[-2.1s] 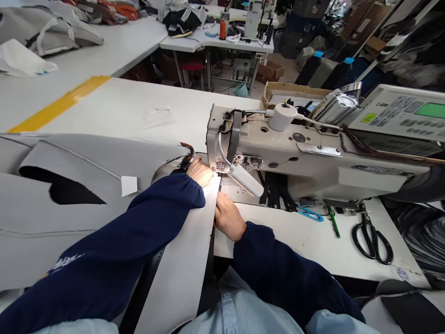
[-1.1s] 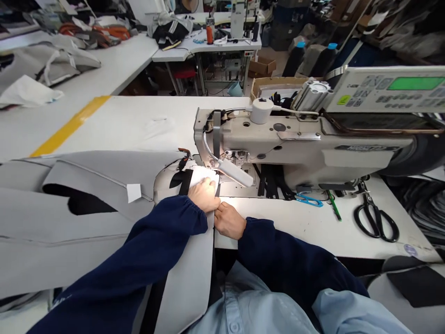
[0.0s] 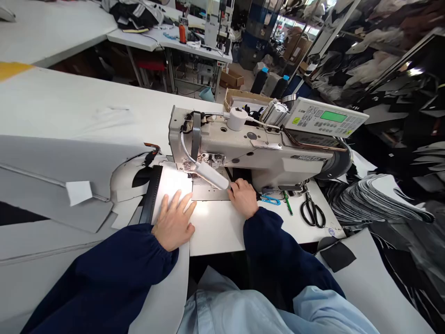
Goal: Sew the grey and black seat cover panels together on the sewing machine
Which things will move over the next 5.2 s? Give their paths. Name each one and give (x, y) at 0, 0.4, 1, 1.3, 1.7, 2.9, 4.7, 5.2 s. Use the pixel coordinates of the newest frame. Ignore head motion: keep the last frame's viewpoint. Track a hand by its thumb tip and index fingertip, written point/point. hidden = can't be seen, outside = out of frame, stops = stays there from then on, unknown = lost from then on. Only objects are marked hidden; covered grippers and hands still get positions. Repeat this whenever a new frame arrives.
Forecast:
grey and black seat cover: (76, 218) (63, 223) (45, 252) (45, 252) (45, 252) (45, 252) (47, 227) (50, 226)
short black fabric strip: hidden hidden (179, 233) (170, 226) (175, 218) (187, 200) hidden (181, 174)
left hand: (187, 222)/(196, 204) (191, 218)/(199, 205) (171, 197)/(169, 201) (157, 194)/(155, 197) (175, 212)/(180, 214) (185, 200)/(188, 201) unknown
right hand: (229, 189)/(231, 186) (228, 178)/(227, 180) (203, 233)/(198, 224) (192, 254)/(185, 246) (199, 223)/(194, 227) (198, 226)/(195, 223) (179, 228)/(171, 221) (194, 227)/(184, 219)

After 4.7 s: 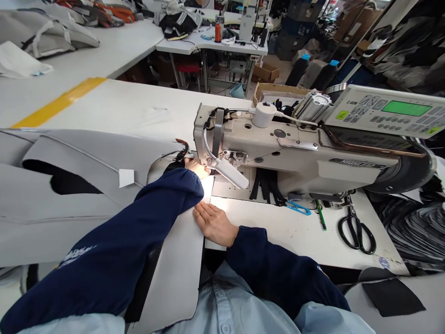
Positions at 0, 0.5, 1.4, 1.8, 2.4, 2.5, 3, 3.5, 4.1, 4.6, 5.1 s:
grey and black seat cover: (104, 199) (105, 199) (101, 174) (107, 195) (103, 198) (105, 199) (108, 208) (113, 207) (108, 201) (113, 185) (113, 187)
right hand: (198, 218)/(192, 211) (212, 220)/(203, 211) (204, 211)/(207, 192) unknown

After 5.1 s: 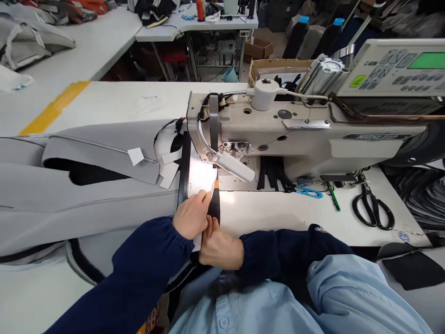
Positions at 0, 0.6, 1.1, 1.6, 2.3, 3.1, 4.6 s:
grey and black seat cover: (115, 195) (115, 192) (107, 181) (106, 180) (122, 171) (127, 145) (101, 158)
left hand: (202, 212)/(211, 200) (202, 208)/(210, 206) (206, 195)/(213, 190) (196, 206)/(210, 201) (204, 213)/(218, 209) (204, 182)/(213, 184) (214, 216)/(221, 206)
right hand: (201, 245)/(199, 234) (201, 247)/(200, 236) (202, 224)/(201, 215) (205, 209)/(201, 211) (201, 234)/(202, 218) (204, 197)/(202, 192) (277, 176)/(277, 181)

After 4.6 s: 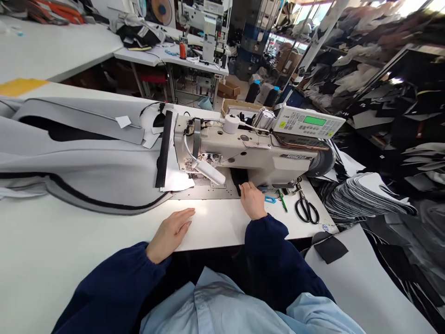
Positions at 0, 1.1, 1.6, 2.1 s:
short black fabric strip: hidden (195, 218) (175, 210) (186, 186)
left hand: (189, 221)/(195, 213) (192, 219)/(190, 229) (175, 207)/(174, 213) (184, 180)/(184, 183)
right hand: (243, 186)/(243, 190) (200, 217)/(199, 221) (191, 203)/(189, 205) (179, 207)/(183, 199)

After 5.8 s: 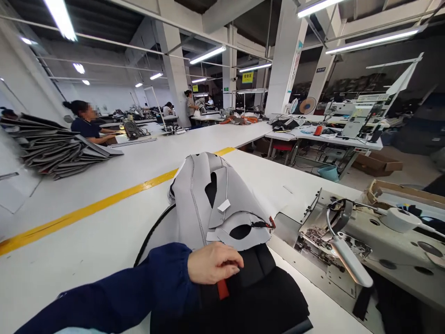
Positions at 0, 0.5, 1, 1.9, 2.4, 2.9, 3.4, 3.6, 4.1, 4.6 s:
grey and black seat cover: (222, 232) (228, 237) (225, 220) (222, 225) (240, 233) (239, 231) (235, 232) (234, 234) (235, 237) (241, 242)
left hand: (235, 273)/(242, 274) (229, 265)/(235, 271) (258, 242)/(262, 224) (259, 236)/(272, 237) (291, 246)/(290, 237) (286, 240)/(294, 240) (288, 238)/(279, 234) (290, 238)/(280, 234) (291, 239)/(280, 237) (294, 233)/(281, 232)

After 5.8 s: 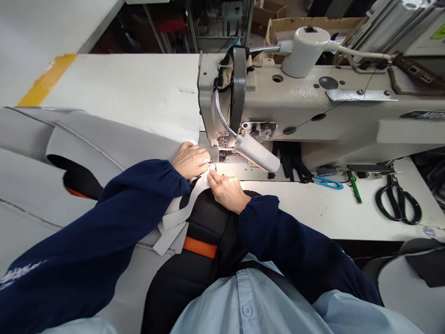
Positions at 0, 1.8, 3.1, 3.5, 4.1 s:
grey and black seat cover: (129, 213) hidden (145, 180) (142, 167) (144, 187)

